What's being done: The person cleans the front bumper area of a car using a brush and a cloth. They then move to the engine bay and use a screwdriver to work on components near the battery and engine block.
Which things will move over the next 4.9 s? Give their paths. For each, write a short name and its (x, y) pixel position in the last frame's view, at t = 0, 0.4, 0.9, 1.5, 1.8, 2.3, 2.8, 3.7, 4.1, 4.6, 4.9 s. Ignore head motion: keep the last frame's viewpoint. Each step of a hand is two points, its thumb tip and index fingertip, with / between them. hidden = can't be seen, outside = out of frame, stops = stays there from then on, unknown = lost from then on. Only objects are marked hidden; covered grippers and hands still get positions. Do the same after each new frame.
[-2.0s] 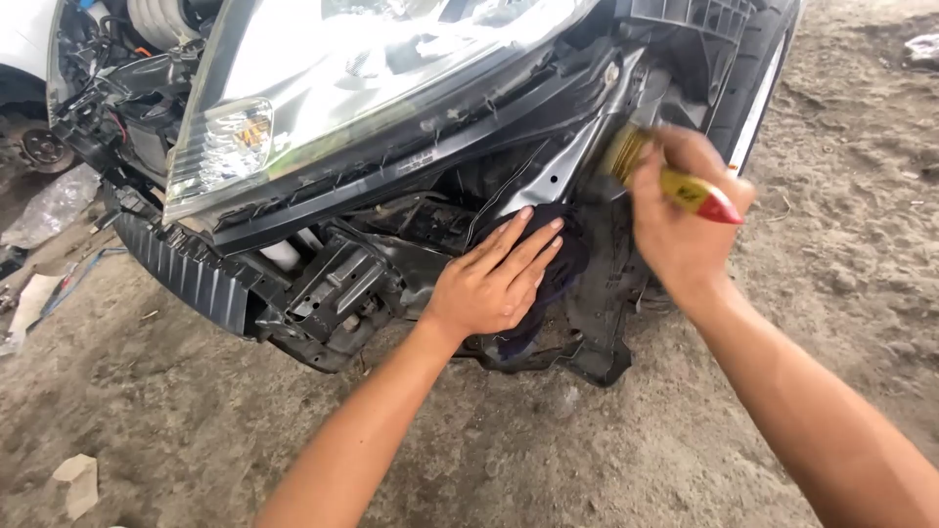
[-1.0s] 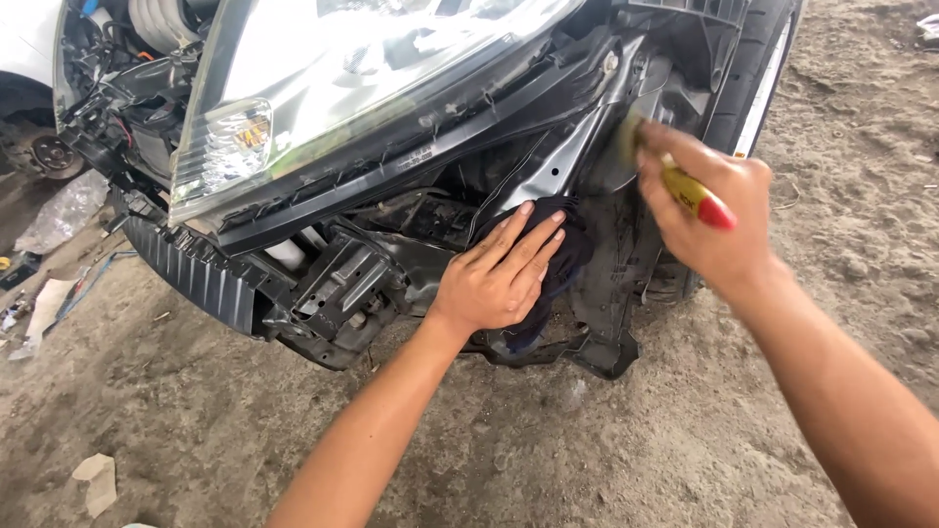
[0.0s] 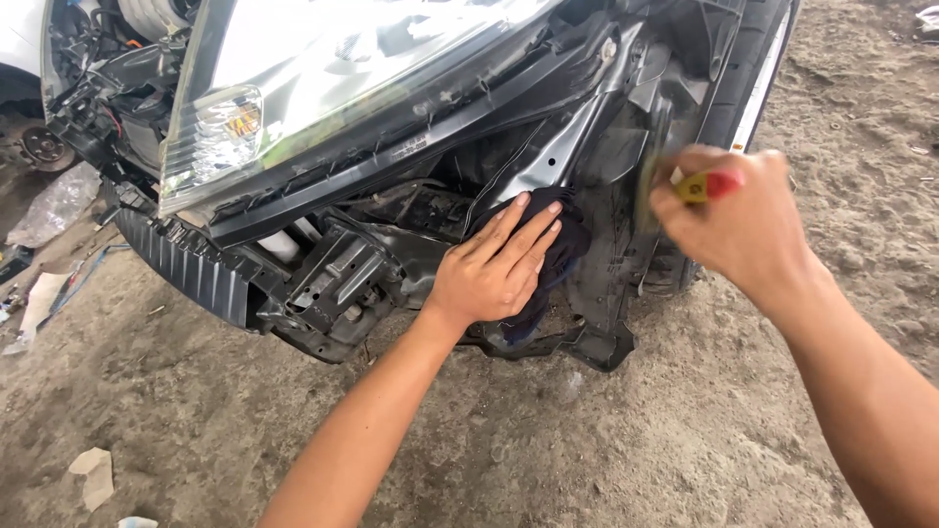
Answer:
yellow paintbrush with red tip: (690, 189) (689, 185) (688, 199) (611, 264) (662, 238) (744, 201) (826, 155) (793, 160) (813, 153) (822, 152) (821, 161)
dark navy cloth: (540, 257) (541, 258) (542, 255) (540, 242) (535, 247) (548, 243) (648, 173) (647, 187) (654, 186) (648, 189) (630, 216)
left hand: (535, 254)/(559, 222) (537, 255)/(559, 223) (541, 247)/(559, 213) (530, 234)/(541, 191) (525, 231)/(535, 194) (583, 231)/(597, 198) (668, 164)/(674, 123) (652, 185)/(671, 132) (656, 172)/(680, 124) (669, 173)/(677, 120) (638, 216)/(644, 176)
right hand: (674, 179)/(662, 187) (662, 158)/(655, 141) (655, 179)/(647, 177) (580, 264)/(583, 244) (633, 225)/(627, 227) (697, 169)/(698, 193) (794, 121)/(793, 117) (774, 120)/(763, 119) (800, 120)/(798, 105) (805, 114)/(797, 102) (783, 122)/(773, 118)

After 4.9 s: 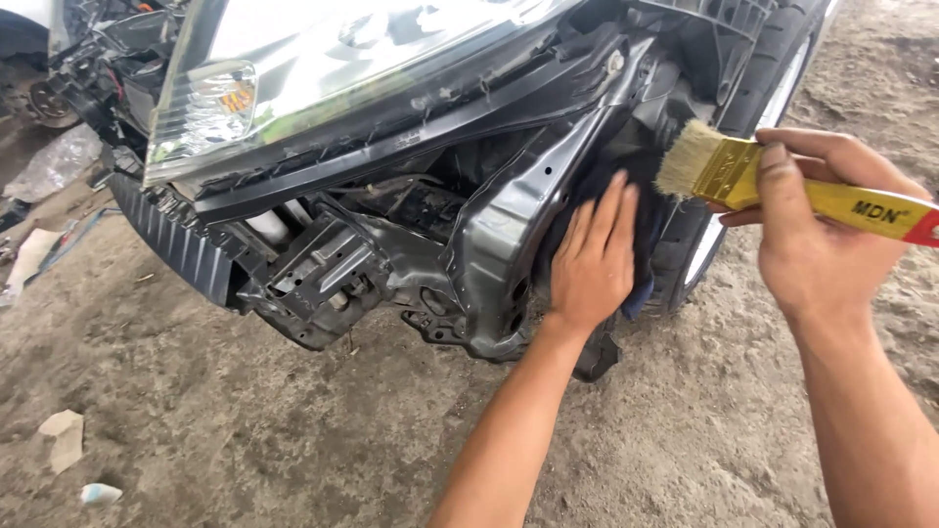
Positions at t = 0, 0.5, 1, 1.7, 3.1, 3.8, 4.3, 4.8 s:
yellow paintbrush with red tip: (804, 189) (726, 140) (711, 121) (730, 140) outside (852, 127) (634, 76) (406, 123)
dark navy cloth: (616, 227) (616, 223) (635, 187) (626, 194) (732, 4) (574, 80) (266, 139) (116, 166)
left hand: (624, 228)/(633, 189) (623, 226)/(652, 196) (644, 186)/(659, 149) (591, 193)/(586, 156) (696, 79)/(781, 18) (509, 103)/(612, 74) (239, 185)/(245, 137) (79, 183)/(40, 130)
right hand: (770, 146)/(761, 141) (683, 111)/(682, 65) (673, 70)/(676, 39) (685, 111)/(681, 68) (935, 65)/outside (784, 76)/(812, 36) (598, 11)/(597, 49) (378, 87)/(386, 147)

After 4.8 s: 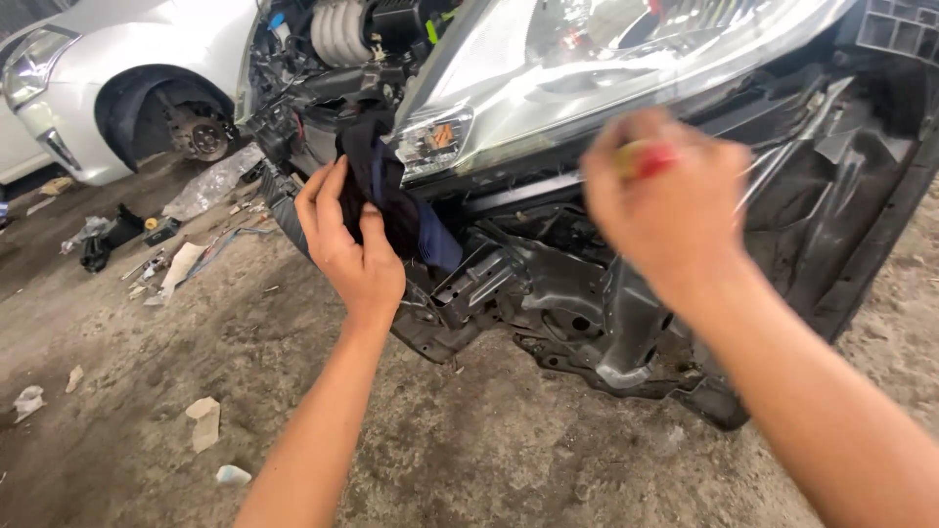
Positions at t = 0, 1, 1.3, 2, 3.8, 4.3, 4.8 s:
yellow paintbrush with red tip: (638, 158) (442, 219) (484, 199) (771, 104) hidden hidden outside
dark navy cloth: (386, 191) (326, 228) (331, 225) (396, 231) (757, 107) (575, 197) (754, 158)
left hand: (360, 203)/(344, 162) (310, 242)/(310, 233) (318, 242)/(315, 228) (371, 229)/(350, 200) (726, 159)/(751, 127) (558, 226)/(583, 211) (676, 180)/(748, 174)
right hand: (618, 128)/(612, 179) (413, 201)/(413, 199) (430, 207)/(435, 205) (731, 84)/(717, 118) unknown

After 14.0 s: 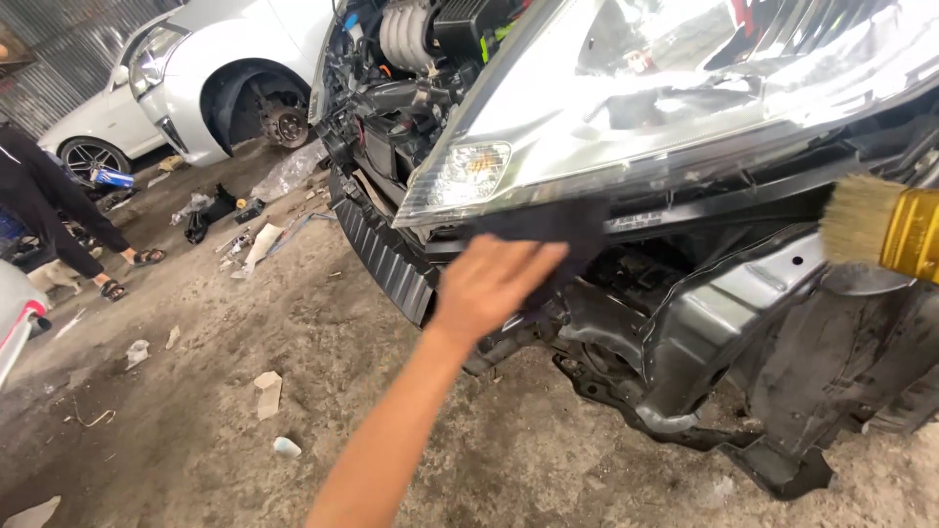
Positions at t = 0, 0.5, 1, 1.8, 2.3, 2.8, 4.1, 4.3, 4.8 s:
yellow paintbrush with red tip: hidden hidden (828, 233) (800, 172) (523, 39) (14, 255) outside outside outside
dark navy cloth: (550, 242) (681, 223) (475, 249) (432, 256) (434, 294) (212, 370) outside outside outside
left hand: (545, 254)/(565, 245) (641, 244)/(672, 237) (442, 270)/(467, 247) (397, 232)/(396, 236) (407, 277)/(427, 262) (185, 355)/(251, 344) outside outside outside

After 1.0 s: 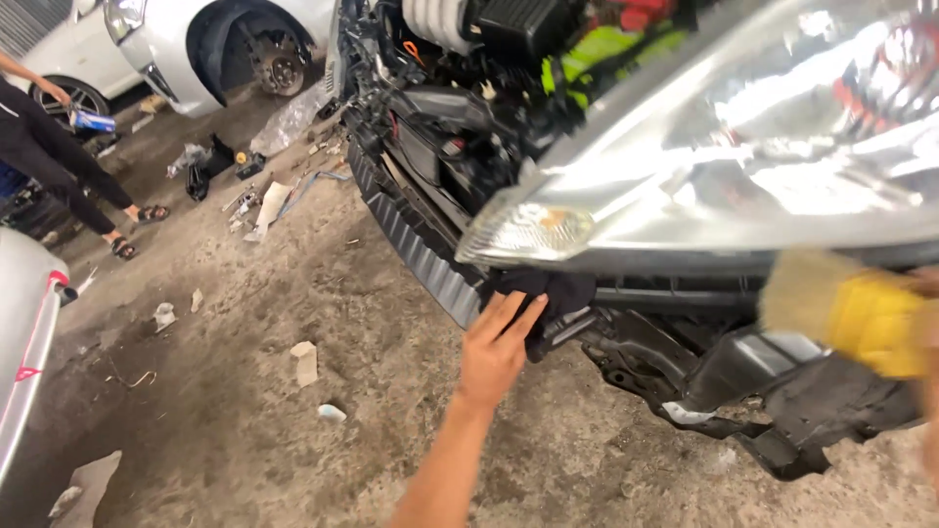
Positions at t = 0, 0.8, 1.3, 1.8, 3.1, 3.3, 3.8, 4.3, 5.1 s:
yellow paintbrush with red tip: (873, 320) (891, 380) (684, 274) (221, 392) outside outside outside outside outside
dark navy cloth: (546, 301) (517, 321) (536, 376) (339, 426) outside outside outside outside outside
left hand: (514, 317)/(540, 300) (486, 301)/(475, 289) (509, 358)/(518, 334) (311, 411)/(362, 396) outside outside outside outside outside
right hand: (882, 321)/(875, 285) (810, 359)/(804, 327) (620, 258)/(627, 255) (218, 355)/(234, 350) outside outside outside outside outside

